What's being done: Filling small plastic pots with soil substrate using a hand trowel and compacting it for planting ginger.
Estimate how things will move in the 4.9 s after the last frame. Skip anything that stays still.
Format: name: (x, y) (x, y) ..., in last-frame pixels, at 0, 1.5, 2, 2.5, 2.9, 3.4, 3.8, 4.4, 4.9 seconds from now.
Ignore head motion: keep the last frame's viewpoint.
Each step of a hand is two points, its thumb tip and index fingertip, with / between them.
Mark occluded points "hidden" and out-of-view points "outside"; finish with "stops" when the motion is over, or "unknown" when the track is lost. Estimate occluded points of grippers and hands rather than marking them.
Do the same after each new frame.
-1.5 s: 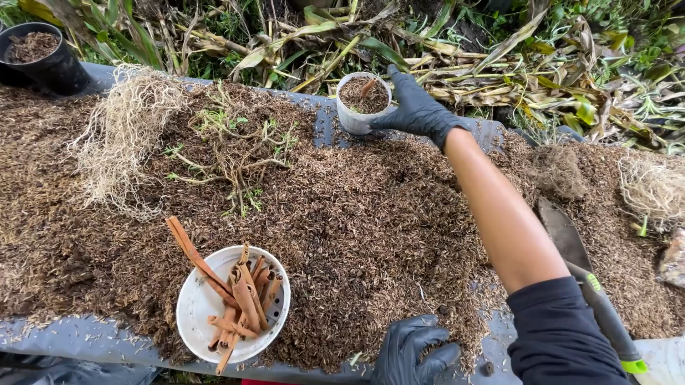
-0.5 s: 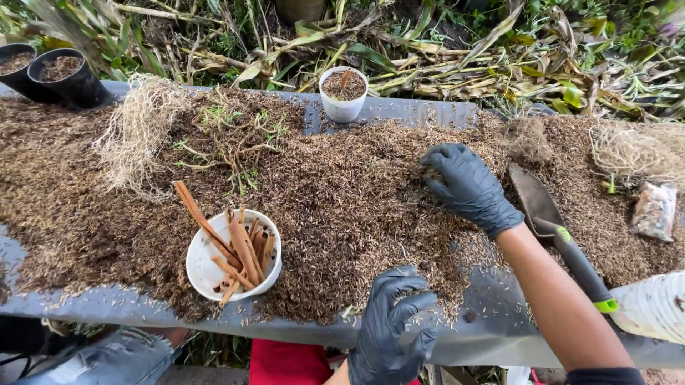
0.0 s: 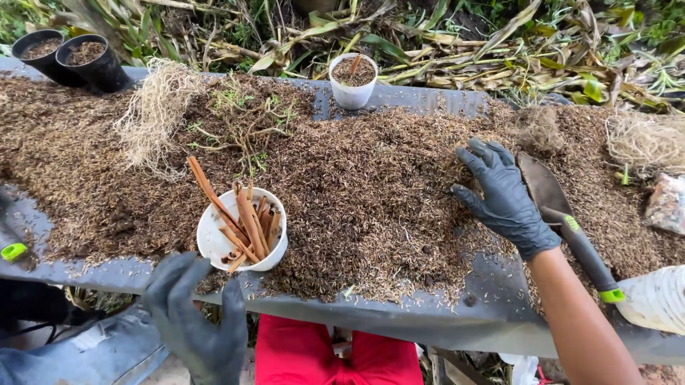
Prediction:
white plastic pot with drainage holes: hidden hidden hidden outside (479, 250) (471, 246) (462, 251) (456, 251) (435, 251)
white plastic pot with drainage holes: hidden hidden hidden hidden hidden (486, 237) (488, 243) (545, 217) (516, 253)
left hand: (235, 277)/(208, 261) (258, 329)/(259, 304) (251, 297)/(258, 290) (230, 309)/(238, 295) (449, 341)/(405, 242) (478, 297)/(450, 210) (469, 298)/(453, 214) (467, 292)/(443, 224) (442, 286)/(413, 248)

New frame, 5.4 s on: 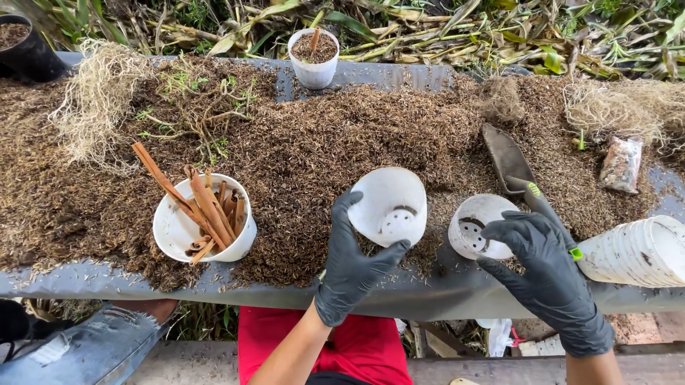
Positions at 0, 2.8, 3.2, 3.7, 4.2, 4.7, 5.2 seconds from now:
white plastic pot with drainage holes: (387, 207) (678, 240) hidden hidden hidden hidden hidden
white plastic pot with drainage holes: (483, 227) (483, 227) (512, 249) (605, 364) (530, 353) (482, 344) (514, 354)
left hand: (402, 246)/(363, 196) (374, 275)/(355, 232) (369, 273)/(353, 233) (367, 269)/(353, 228) (359, 272)/(346, 231) stops
right hand: (479, 259)/(485, 233) (544, 283)/(551, 238) (549, 281)/(550, 264) (673, 321)/(671, 316) outside/(521, 377) (502, 345)/(492, 346) (507, 384)/(498, 382)

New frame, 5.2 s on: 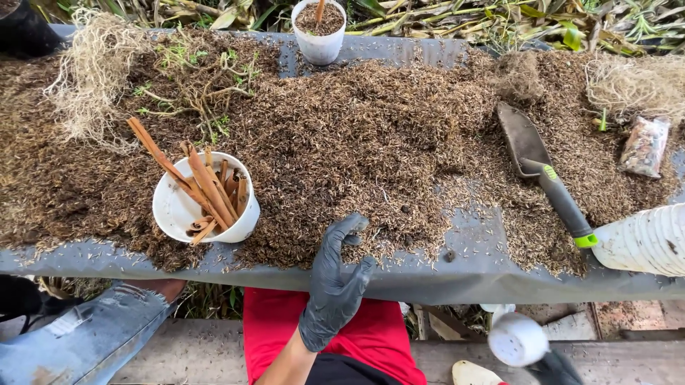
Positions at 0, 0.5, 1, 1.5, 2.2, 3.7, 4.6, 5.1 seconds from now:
white plastic pot with drainage holes: (518, 339) (576, 271) (431, 213) (389, 189) (388, 189) (386, 189) (397, 142) (400, 110)
left hand: (367, 258)/(356, 217) (421, 286)/(409, 229) (444, 256)/(396, 182) (404, 220)/(351, 151) (405, 222)/(354, 157) (402, 221)/(352, 160) (413, 171)/(360, 96) (413, 143)/(370, 66)
right hand: (510, 368)/(501, 366) (600, 318)/(596, 304) (453, 250)/(451, 236) (415, 160)/(430, 100) (436, 137)/(441, 107) (440, 100)/(426, 91) (413, 123)/(417, 84) (427, 104)/(429, 91)

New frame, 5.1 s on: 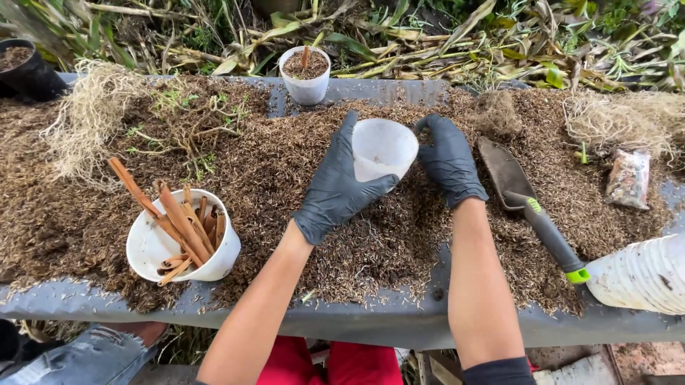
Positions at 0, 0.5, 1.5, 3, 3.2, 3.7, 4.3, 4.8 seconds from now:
white plastic pot with drainage holes: (382, 151) (364, 166) (297, 168) (287, 237) (295, 252) (343, 282) (365, 278) (358, 280)
hand trowel with gray and green handle: (529, 203) (529, 203) (529, 203) (529, 203) (529, 203) (529, 203) (533, 207) (576, 212)
left hand: (394, 182)/(351, 111) (379, 194)/(328, 126) (326, 209)/(238, 137) (314, 281)/(235, 209) (320, 295)/(247, 228) (363, 324)/(299, 254) (381, 317)/(323, 255) (382, 307)/(313, 262)
right hand: (412, 144)/(414, 132) (399, 164)/(406, 135) (300, 326)/(268, 307) (382, 300)/(339, 305) (380, 312)/(352, 310) (404, 235)/(366, 240) (529, 233)/(542, 206) (598, 234)/(603, 211)

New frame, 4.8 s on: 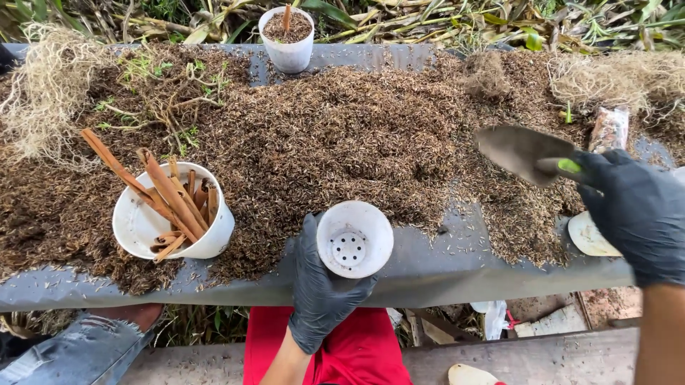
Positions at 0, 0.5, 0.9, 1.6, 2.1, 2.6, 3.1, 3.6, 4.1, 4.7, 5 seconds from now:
white plastic pot with drainage holes: (353, 240) (353, 237) (382, 227) (372, 225) (380, 226) (396, 222) (408, 222) (410, 221) (407, 219) (402, 217) (400, 219)
hand trowel with gray and green handle: (559, 165) (468, 167) (464, 173) (469, 168) (474, 170) (523, 165) (502, 190) (505, 186) (498, 192) (514, 193) (510, 206)
left hand: (377, 265)/(308, 224) (377, 266)/(308, 222) (398, 260)/(330, 202) (391, 258)/(328, 197) (393, 260)/(343, 195) (410, 254)/(358, 188) (421, 248)/(365, 189) (424, 244)/(365, 191) (424, 242)/(363, 193) (421, 245)/(356, 190) (417, 245)/(354, 192)
right hand: (579, 183)/(584, 161) (486, 179)/(477, 161) (478, 186)/(461, 166) (486, 180)/(476, 157) (490, 185)/(481, 165) (546, 185)/(534, 151) (539, 203)/(513, 168) (549, 193)/(515, 167) (519, 187)/(546, 177) (543, 203)/(550, 176) (525, 218)/(535, 199)

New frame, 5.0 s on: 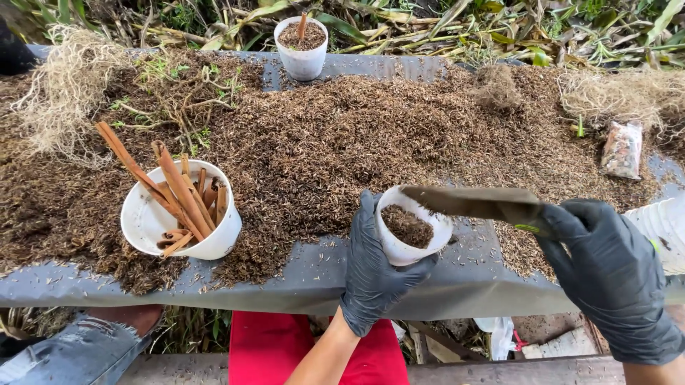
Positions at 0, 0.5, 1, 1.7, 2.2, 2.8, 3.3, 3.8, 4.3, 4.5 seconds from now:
white plastic pot with drainage holes: (412, 226) (409, 222) (410, 222) (408, 221) (416, 225) (411, 228) (398, 222) (402, 223) stops
hand trowel with gray and green handle: (524, 217) (542, 212) (528, 224) (555, 194) (525, 169) (546, 164) (522, 174) (478, 181) (506, 179) (511, 186)
left hand: (430, 254)/(367, 197) (430, 251)/(376, 199) (431, 249)/(375, 202) (428, 250)/(372, 202) (429, 255)/(375, 212) (417, 261)/(367, 204) (416, 253)/(365, 197) stops
right hand: (540, 230)/(550, 211) (554, 234)/(567, 204) (545, 243)/(559, 212) (567, 222)/(586, 200) (543, 180)/(557, 176) (552, 191)/(569, 172) (532, 193)/(541, 177) (484, 193)/(474, 182) (524, 203)/(524, 176) (529, 207)/(528, 178)

